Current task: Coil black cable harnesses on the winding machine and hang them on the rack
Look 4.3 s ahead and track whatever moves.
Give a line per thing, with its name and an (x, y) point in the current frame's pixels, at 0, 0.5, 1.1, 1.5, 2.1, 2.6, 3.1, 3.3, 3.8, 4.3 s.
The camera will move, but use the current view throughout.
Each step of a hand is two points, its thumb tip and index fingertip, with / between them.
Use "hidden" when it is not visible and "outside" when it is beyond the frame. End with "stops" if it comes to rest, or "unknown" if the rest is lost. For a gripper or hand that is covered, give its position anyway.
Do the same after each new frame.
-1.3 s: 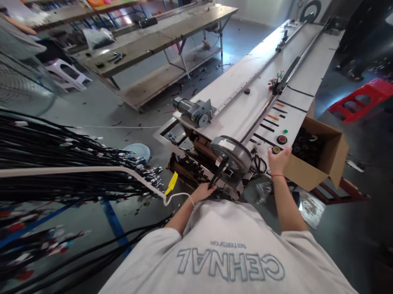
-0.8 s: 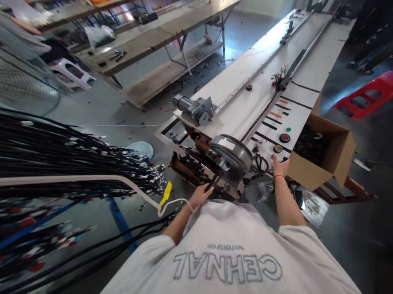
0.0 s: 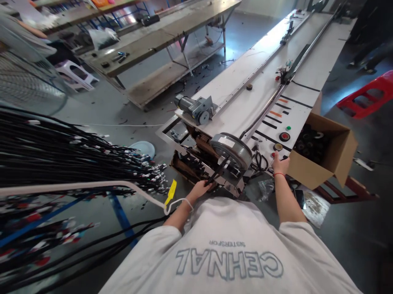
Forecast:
black cable harness: (218, 171) (217, 171) (243, 133) (246, 132) (249, 129) (251, 124) (253, 123) (254, 121) (257, 118) (259, 115)
left hand: (213, 183)/(211, 186) (205, 193)/(200, 199) (218, 176)/(217, 182) (220, 178)/(218, 181) (212, 182)/(210, 186) (220, 171)/(218, 174) (209, 187)/(207, 189) (207, 185)/(206, 189) (218, 172)/(218, 176) (212, 180)/(212, 182)

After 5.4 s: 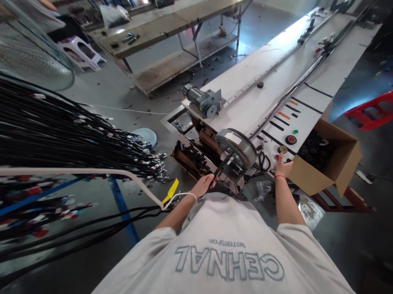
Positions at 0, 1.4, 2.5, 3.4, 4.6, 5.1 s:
black cable harness: (273, 111) (277, 105) (280, 102) (278, 103) (287, 97) (286, 95)
left hand: (214, 174)/(217, 180) (215, 174)/(215, 180) (221, 162)/(221, 173) (229, 165)/(228, 171) (223, 164)/(222, 171) (221, 164)/(222, 167)
right hand: (280, 154)/(288, 160) (278, 155)/(287, 160) (279, 155)/(289, 160) (215, 171)/(217, 177) (278, 157)/(284, 164) (278, 156)/(290, 161)

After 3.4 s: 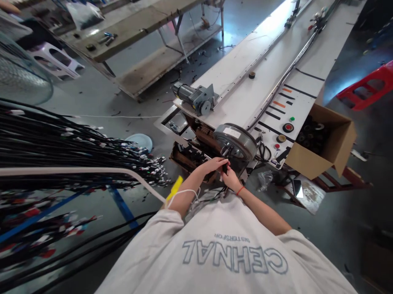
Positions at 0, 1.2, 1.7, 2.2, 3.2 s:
black cable harness: (273, 91) (281, 84) (280, 82) (282, 82) (287, 85)
left hand: (231, 160)/(231, 166) (224, 159)/(224, 167) (223, 160)/(223, 163) (226, 158)/(226, 162) (217, 147)/(214, 155)
right hand: (217, 168)/(221, 174) (277, 146)/(284, 152) (277, 145)/(289, 149) (231, 119)/(232, 116) (262, 154)/(267, 151)

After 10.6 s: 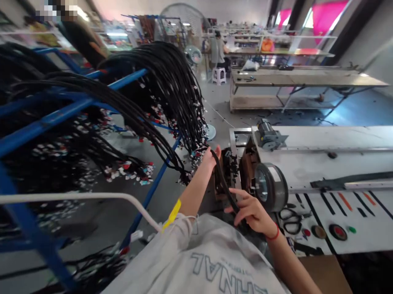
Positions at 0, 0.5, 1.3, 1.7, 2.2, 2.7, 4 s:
black cable harness: (225, 184) (229, 156) (235, 184) (225, 184) (254, 182) (251, 180) (252, 183)
left hand: (211, 147)/(215, 146) (236, 146)/(231, 157) (228, 184)/(222, 188) (218, 182)/(214, 186) (259, 182)/(257, 184) (252, 177)/(247, 181) (250, 188)/(254, 184)
right hand: (239, 215)/(234, 230) (257, 176)/(254, 167) (282, 181)/(278, 186) (261, 182)/(257, 185) (288, 201)/(284, 200) (253, 188)/(252, 183) (251, 185)/(248, 183)

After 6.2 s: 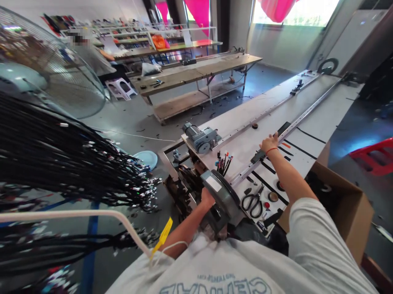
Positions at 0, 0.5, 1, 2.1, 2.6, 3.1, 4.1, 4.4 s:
black cable harness: hidden hidden hidden (192, 215) (206, 206) (203, 208) (202, 213) (204, 213)

